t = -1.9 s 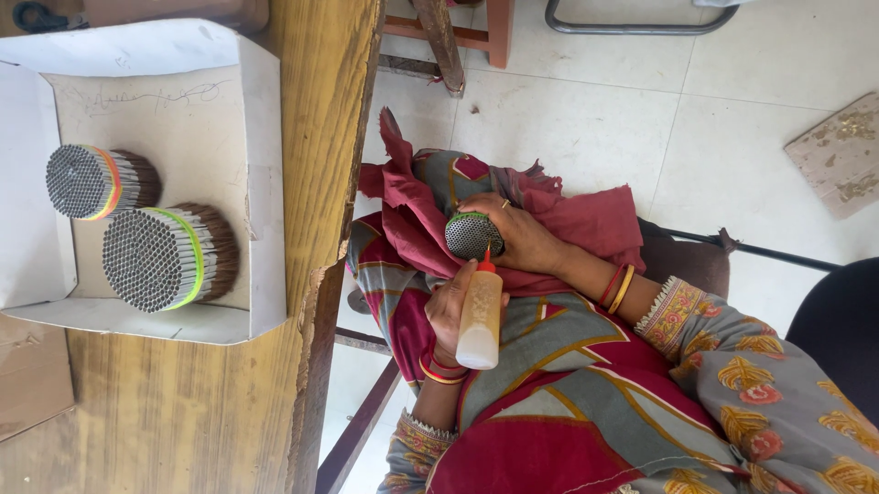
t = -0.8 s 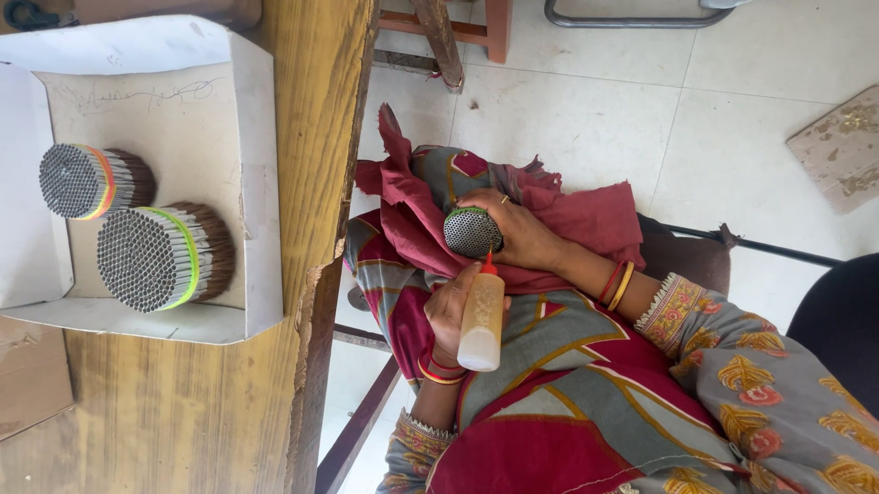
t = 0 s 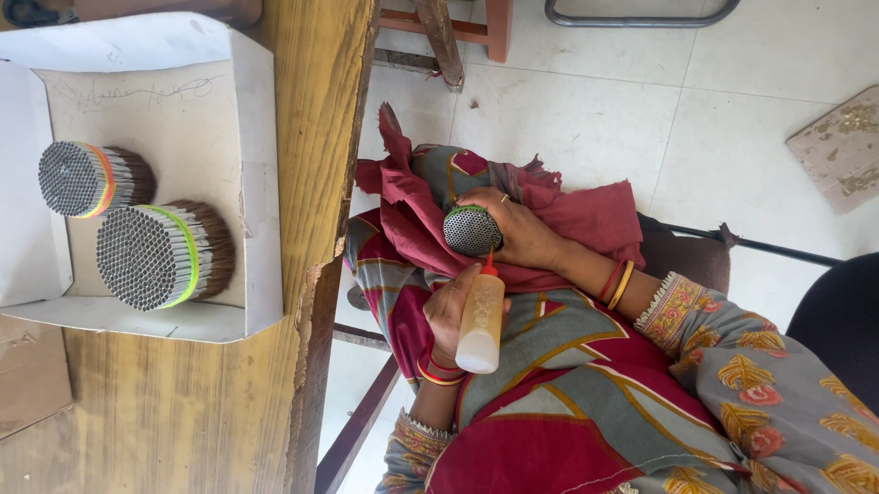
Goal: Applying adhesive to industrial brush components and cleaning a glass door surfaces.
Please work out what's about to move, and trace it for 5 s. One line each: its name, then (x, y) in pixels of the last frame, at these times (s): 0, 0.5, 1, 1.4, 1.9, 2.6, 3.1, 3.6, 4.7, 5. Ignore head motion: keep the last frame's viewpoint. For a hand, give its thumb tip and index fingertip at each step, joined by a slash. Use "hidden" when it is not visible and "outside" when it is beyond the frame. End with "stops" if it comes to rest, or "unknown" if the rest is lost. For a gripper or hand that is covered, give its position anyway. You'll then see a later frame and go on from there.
left hand: (510, 294)/(477, 261) (511, 296)/(475, 262) (514, 297)/(478, 263) (513, 296)/(479, 262) (498, 279)/(459, 250) (500, 278)/(462, 250) (501, 279)/(461, 250) (500, 280)/(464, 250) (502, 286)/(468, 255) (503, 289)/(468, 257)

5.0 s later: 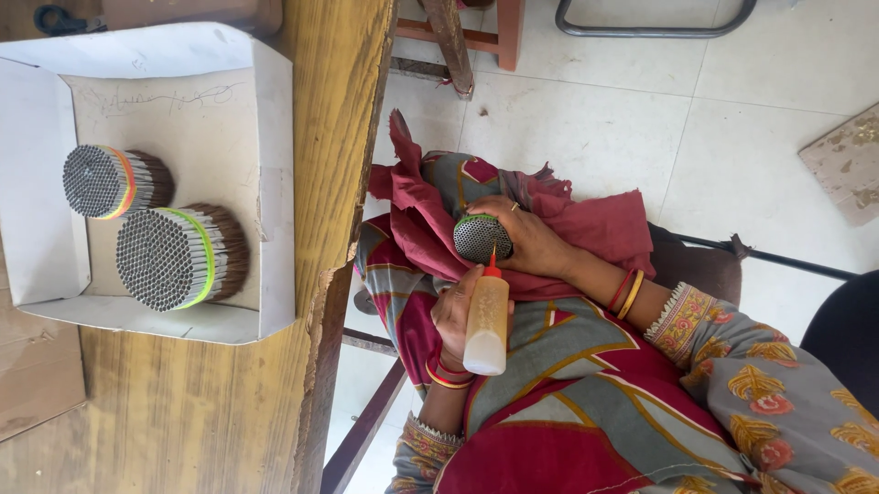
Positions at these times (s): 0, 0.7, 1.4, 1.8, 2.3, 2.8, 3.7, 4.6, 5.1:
left hand: (512, 295)/(477, 264) (512, 296)/(477, 263) (515, 300)/(481, 265) (514, 297)/(480, 263) (514, 298)/(479, 266) (515, 301)/(481, 267) (517, 304)/(482, 269) (505, 278)/(466, 250) (507, 278)/(468, 250)

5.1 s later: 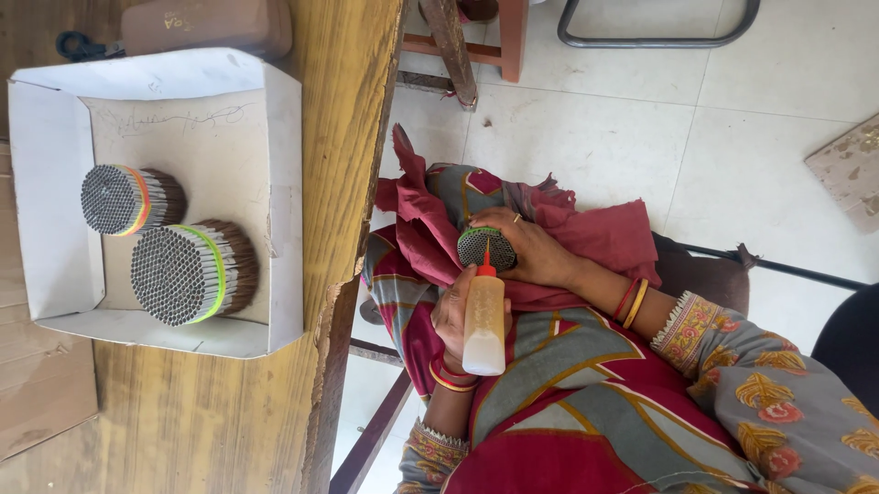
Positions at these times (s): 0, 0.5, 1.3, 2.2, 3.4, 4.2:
left hand: (508, 292)/(469, 265) (509, 295)/(471, 266) (510, 297)/(472, 268) (512, 301)/(478, 271) (513, 307)/(479, 274) (516, 308)/(481, 275)

